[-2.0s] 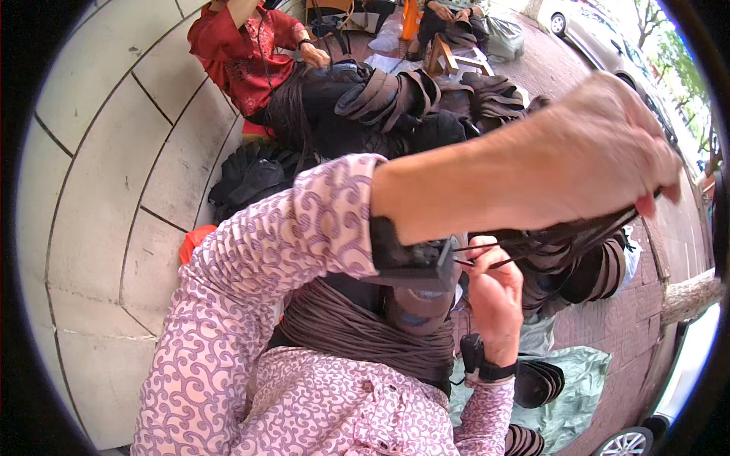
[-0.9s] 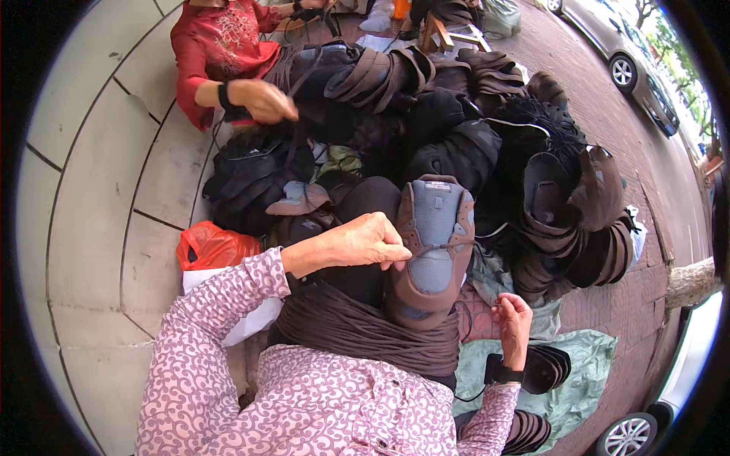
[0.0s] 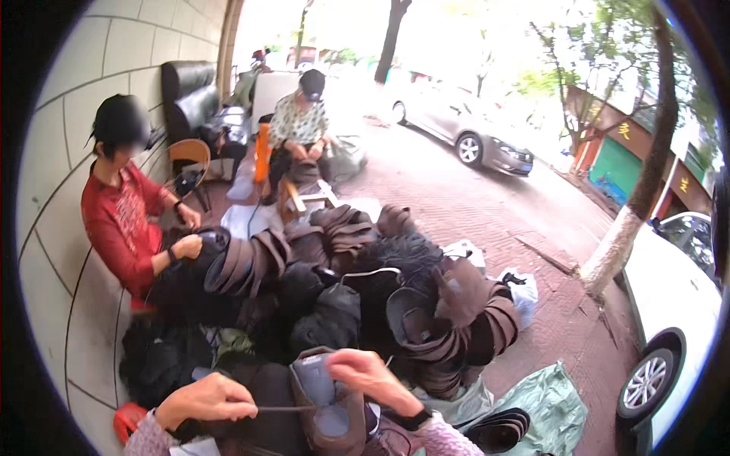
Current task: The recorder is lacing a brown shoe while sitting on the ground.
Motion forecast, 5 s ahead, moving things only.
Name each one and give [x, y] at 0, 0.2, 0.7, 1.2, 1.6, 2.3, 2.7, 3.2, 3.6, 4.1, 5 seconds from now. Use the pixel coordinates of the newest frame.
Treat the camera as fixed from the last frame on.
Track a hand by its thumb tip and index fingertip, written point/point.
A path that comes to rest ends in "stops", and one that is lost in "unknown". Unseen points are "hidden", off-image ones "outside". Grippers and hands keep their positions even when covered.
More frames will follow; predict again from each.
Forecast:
brown shoelace: [291, 408] [279, 402] [293, 405] [313, 403] [318, 405] [316, 408] [324, 405] [325, 405] [327, 405] [320, 407] [320, 410]
left hand: [256, 409]/[255, 409] [263, 409]/[262, 405] [240, 409]/[237, 408] [235, 425]/[238, 422] [234, 440]/[235, 438] [309, 421]/[309, 420] [316, 408]/[316, 411] [317, 408]/[313, 415] [323, 407]/[315, 411] [308, 396]/[309, 386] [317, 416]/[308, 399]
right hand: [341, 368]/[333, 366] [245, 392]/[229, 384] [288, 372]/[287, 368] [379, 350]/[378, 346] [377, 355]/[372, 354] [331, 401]/[327, 395] [336, 407]/[333, 401] [334, 408]/[332, 402] [334, 398]/[333, 392] [330, 396]/[327, 388] [327, 404]/[322, 400]

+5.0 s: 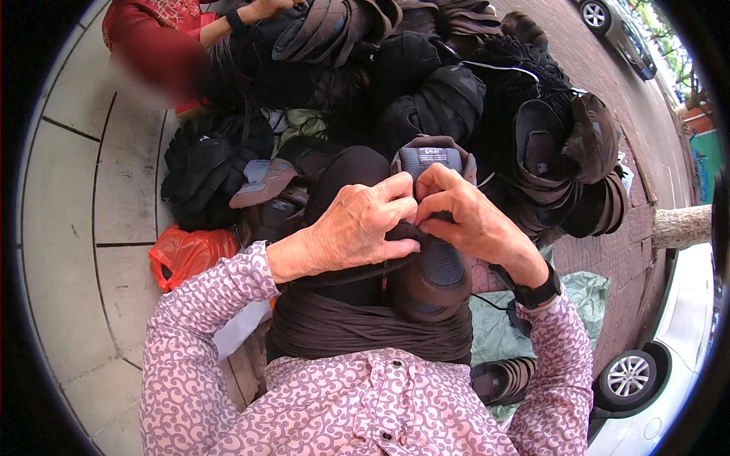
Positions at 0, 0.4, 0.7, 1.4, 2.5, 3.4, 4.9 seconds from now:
brown shoelace: [415, 239] [426, 231] [445, 212] [446, 231] [441, 240] [442, 238] [437, 216]
left hand: [407, 247]/[403, 220] [410, 237]/[404, 223] [413, 230]/[406, 222] [434, 223]/[444, 198] [426, 227]/[428, 212] [431, 236]/[437, 214] [431, 219]/[433, 202]
right hand: [427, 231]/[421, 223] [437, 203]/[436, 199] [571, 78]/[568, 79] [459, 239]/[464, 238] [553, 292]/[552, 287] [453, 242]/[448, 246] [446, 216]/[450, 209]

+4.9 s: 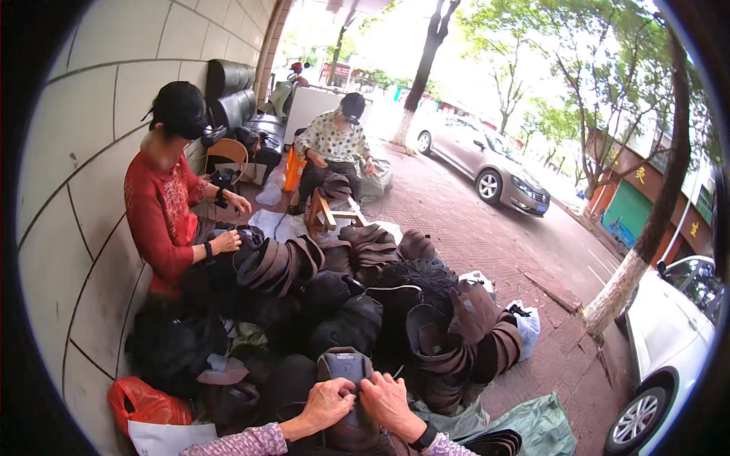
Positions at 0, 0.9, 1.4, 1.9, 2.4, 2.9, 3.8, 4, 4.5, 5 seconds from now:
brown shoelace: [355, 393] [351, 384] [335, 394] [327, 402] [326, 407] [328, 408] [347, 395] [350, 402] [346, 391] [347, 391]
left hand: [350, 394]/[350, 385] [355, 388]/[352, 394] [214, 336]/[214, 347] [165, 339]/[166, 350] [132, 343]/[134, 352] [130, 324]/[132, 329] [328, 413]/[333, 408] [326, 397]/[333, 383] [326, 391]/[320, 386] [330, 394]/[325, 391]
right hand: [362, 393]/[363, 388] [354, 375]/[353, 370] [365, 386]/[363, 385] [366, 409]/[369, 400] [368, 404]/[371, 394] [363, 397]/[362, 385] [440, 348]/[440, 347] [464, 337]/[465, 337] [365, 392]/[361, 383] [366, 384]/[364, 379]

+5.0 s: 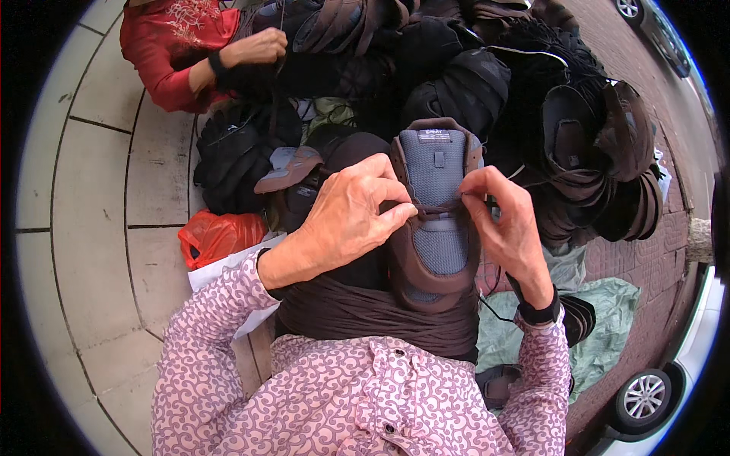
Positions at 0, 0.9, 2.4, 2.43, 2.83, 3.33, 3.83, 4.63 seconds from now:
left hand: [407, 212]/[401, 205] [140, 206]/[146, 193] [409, 199]/[396, 202] [410, 199]/[396, 203] [412, 200]/[394, 204] [412, 199]/[395, 201] [421, 200]/[404, 201] [415, 193]/[404, 196]
right hand: [470, 201]/[469, 193] [589, 238]/[576, 251] [569, 267]/[571, 255] [557, 247]/[555, 238] [480, 206]/[479, 204] [474, 192]/[477, 193] [476, 199]/[465, 186] [440, 190]/[435, 191]

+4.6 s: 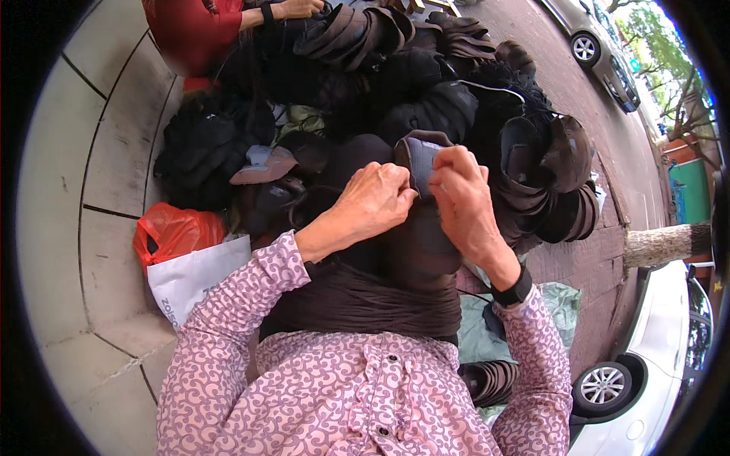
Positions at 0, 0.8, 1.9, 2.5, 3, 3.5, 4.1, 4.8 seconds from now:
brown shoelace: [422, 199] [416, 196] [448, 206] [444, 192] [442, 193] [428, 197] [414, 201] [437, 198]
left hand: [410, 189]/[397, 193] [406, 190]/[396, 192] [453, 204]/[448, 202] [443, 207]/[439, 201] [426, 193]/[433, 182] [266, 131]/[280, 116] [149, 160]/[156, 147] [419, 209]/[425, 197]
right hand: [438, 184]/[437, 184] [425, 195]/[423, 192] [462, 205]/[466, 200] [459, 184]/[457, 183] [453, 188]/[455, 186] [482, 186]/[484, 186] [524, 206]/[524, 206] [458, 198]/[462, 192]

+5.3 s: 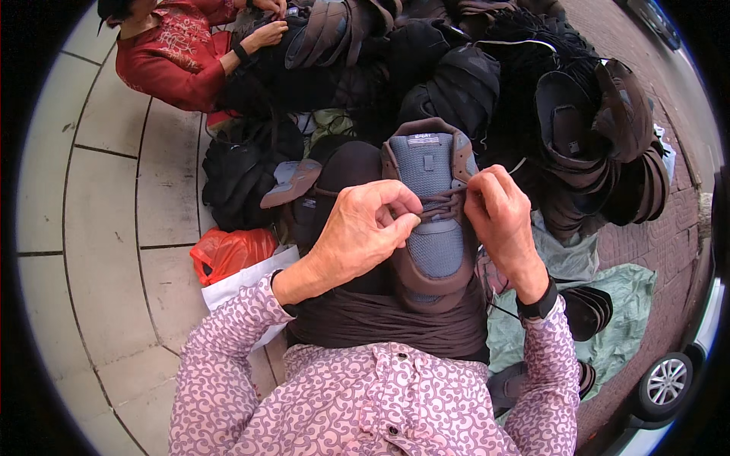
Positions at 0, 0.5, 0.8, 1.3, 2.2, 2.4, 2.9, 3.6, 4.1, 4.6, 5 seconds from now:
brown shoe upper with grey-blue tongue: [432, 209] [435, 209] [437, 209] [432, 215] [436, 209] [438, 208] [436, 210] [439, 208] [444, 200] stops
brown shoelace: [438, 204] [435, 207] [428, 204] [426, 207] [426, 202] [429, 202] [437, 196] [425, 202] stops
left hand: [410, 220]/[412, 213] [393, 198]/[395, 177] [392, 200]/[385, 186] [400, 211]/[394, 203] [393, 205]/[387, 206] [414, 217]/[410, 203] [418, 197]/[412, 188] [375, 201]/[369, 207] [214, 144]/[230, 140] [114, 204]/[123, 181] [70, 222]/[75, 185]
right hand: [473, 192]/[476, 185] [507, 147]/[509, 144] [461, 213]/[455, 200] [456, 222]/[461, 218] [456, 188]/[450, 166] [453, 184]/[449, 171] [454, 180]/[456, 177] [470, 178]/[470, 177] [493, 150]/[490, 139] [602, 192]/[600, 183] [609, 232]/[607, 226]

